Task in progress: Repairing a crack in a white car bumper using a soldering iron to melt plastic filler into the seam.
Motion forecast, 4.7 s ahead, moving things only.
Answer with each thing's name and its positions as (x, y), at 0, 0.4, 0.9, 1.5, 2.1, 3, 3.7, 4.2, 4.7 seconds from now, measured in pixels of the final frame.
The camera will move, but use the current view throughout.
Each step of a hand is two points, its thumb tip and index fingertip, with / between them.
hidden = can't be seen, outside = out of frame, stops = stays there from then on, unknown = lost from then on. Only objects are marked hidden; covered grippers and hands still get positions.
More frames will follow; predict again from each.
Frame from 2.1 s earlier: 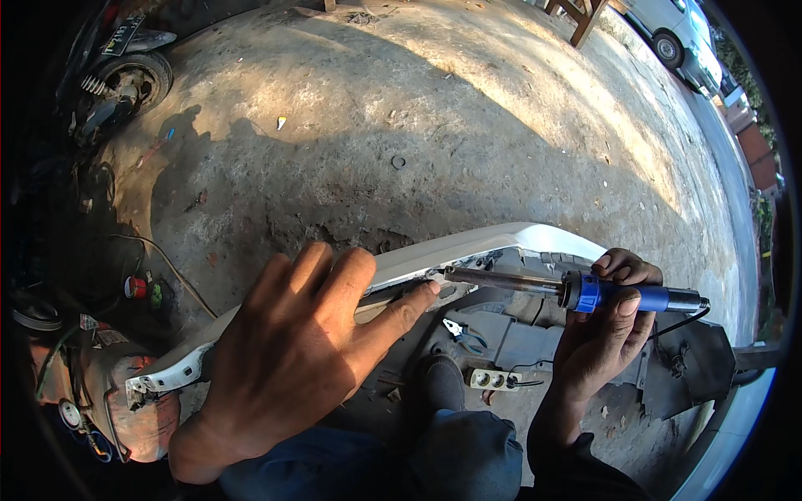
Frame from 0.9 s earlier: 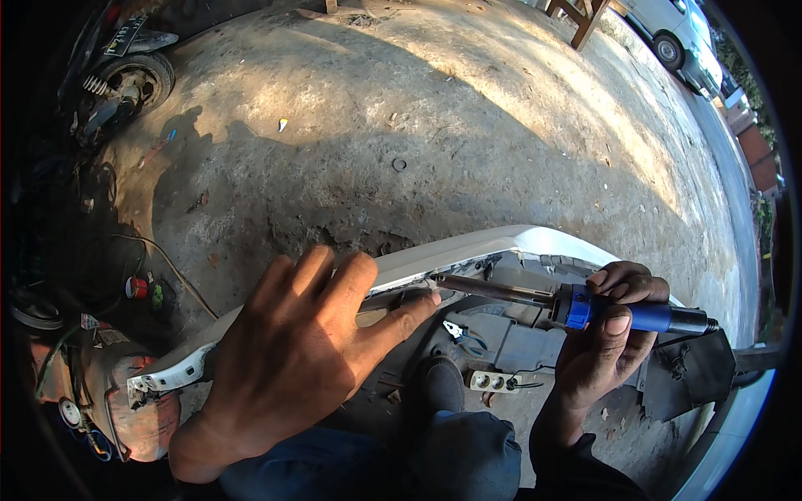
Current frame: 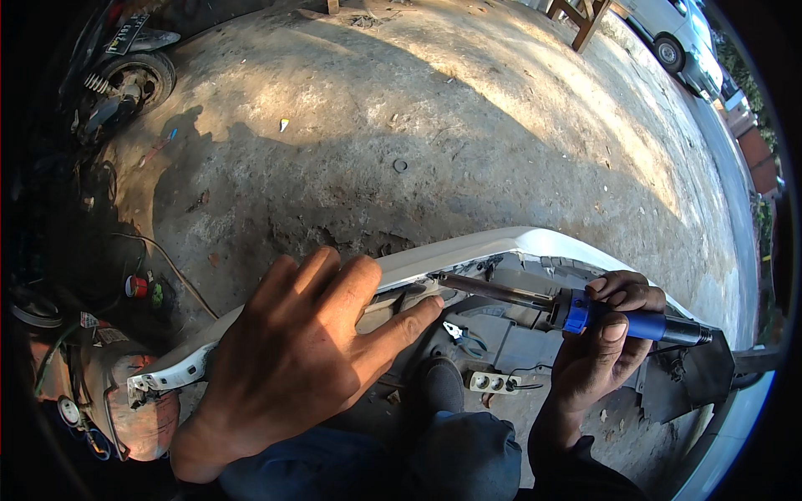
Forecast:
blue soldering iron: (568, 311) (557, 328) (544, 331) (546, 329) (566, 320) (558, 321) (562, 312) (563, 314) (565, 318)
right hand: (612, 328)/(617, 300) (595, 358)/(603, 329) (577, 362)/(581, 335) (575, 358)/(589, 329) (607, 347)/(607, 320) (596, 352)/(600, 319) (599, 334)/(607, 307) (599, 334)/(609, 308) (605, 341)/(609, 314)

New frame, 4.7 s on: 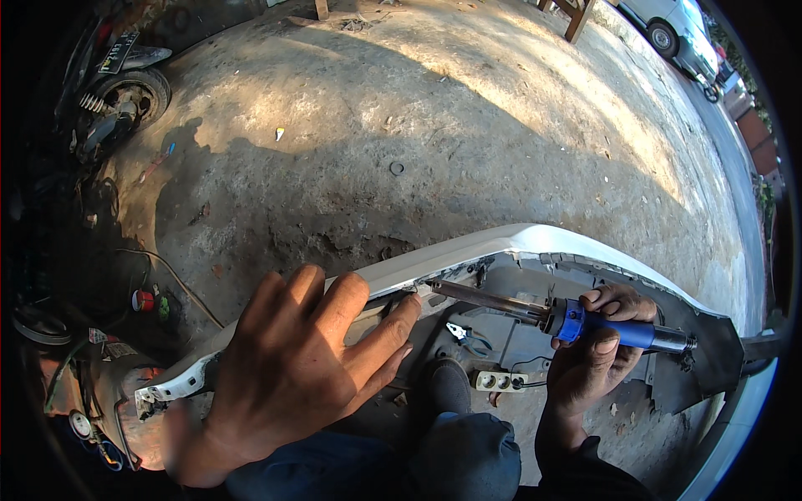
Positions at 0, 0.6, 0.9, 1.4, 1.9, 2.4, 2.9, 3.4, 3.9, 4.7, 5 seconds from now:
blue soldering iron: (563, 319) (561, 321) (559, 318) (560, 322) (559, 329) (557, 335) (554, 329) (553, 333) (557, 337) stops
left hand: (387, 355)/(416, 305) (386, 354)/(418, 304) (387, 354)/(420, 305) (386, 341)/(393, 279) (357, 349)/(386, 276) (362, 344)/(387, 275) (363, 336)/(385, 271) (367, 339)/(384, 278) (366, 339)/(381, 281) (378, 316)/(378, 291) (375, 311)/(376, 289)
right hand: (603, 344)/(610, 313) (601, 343)/(607, 312) (598, 337)/(604, 308) (596, 341)/(605, 313) (592, 356)/(607, 323) (577, 360)/(606, 326) (567, 345)/(598, 320) (578, 340)/(588, 324) (590, 342)/(595, 332) (589, 348)/(600, 340) (587, 349)/(602, 338)

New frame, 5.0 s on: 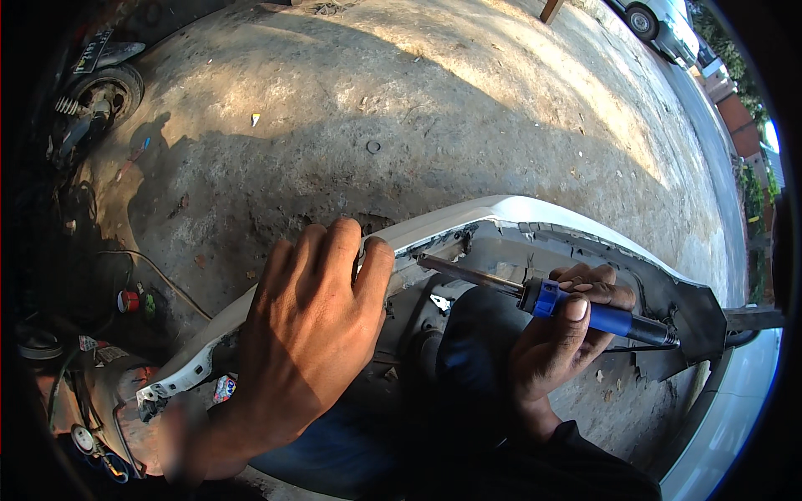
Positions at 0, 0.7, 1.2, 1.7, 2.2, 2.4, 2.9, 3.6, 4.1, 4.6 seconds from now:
blue soldering iron: (540, 297) (546, 299) (540, 295) (539, 294) (542, 287) stops
left hand: (368, 278)/(368, 256) (371, 304)/(369, 258) (373, 306)/(370, 257) (371, 308)/(370, 257) (371, 306)/(371, 259) (361, 313)/(375, 252) (371, 309)/(371, 256) (359, 315)/(374, 251) (371, 308)/(370, 257) (361, 314)/(375, 251)
right hand: (572, 301)/(585, 294) (588, 306)/(591, 298) (583, 306)/(583, 294) (584, 302)/(584, 294) (582, 290)/(583, 281) (586, 278)/(581, 273) (589, 277)/(581, 274) (591, 282)/(584, 274) (588, 283)/(584, 274) (585, 288)/(586, 277)

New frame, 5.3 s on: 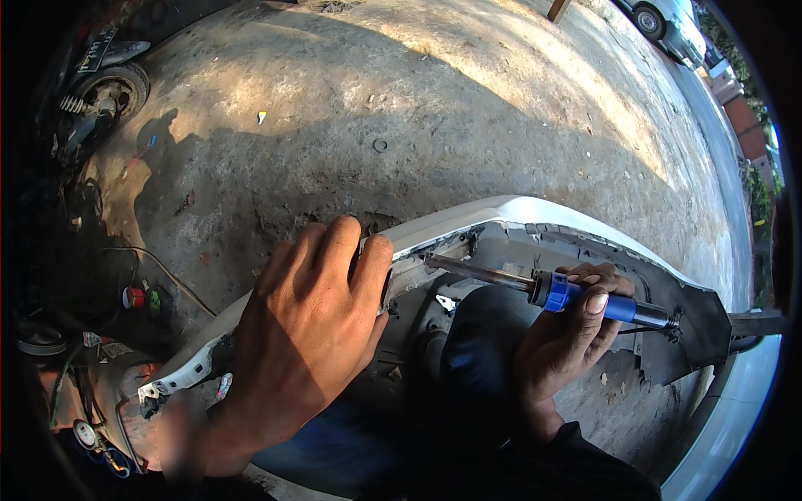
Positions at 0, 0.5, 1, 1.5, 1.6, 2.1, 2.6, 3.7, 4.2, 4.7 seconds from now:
right hand: (590, 297)/(594, 284) (590, 296)/(592, 286) (592, 297)/(592, 287) (589, 295)/(592, 285) (587, 296)/(590, 285) (585, 283)/(588, 275) (583, 280)/(586, 276) (587, 275)/(583, 274) (593, 294)/(592, 283) (593, 294)/(593, 284)

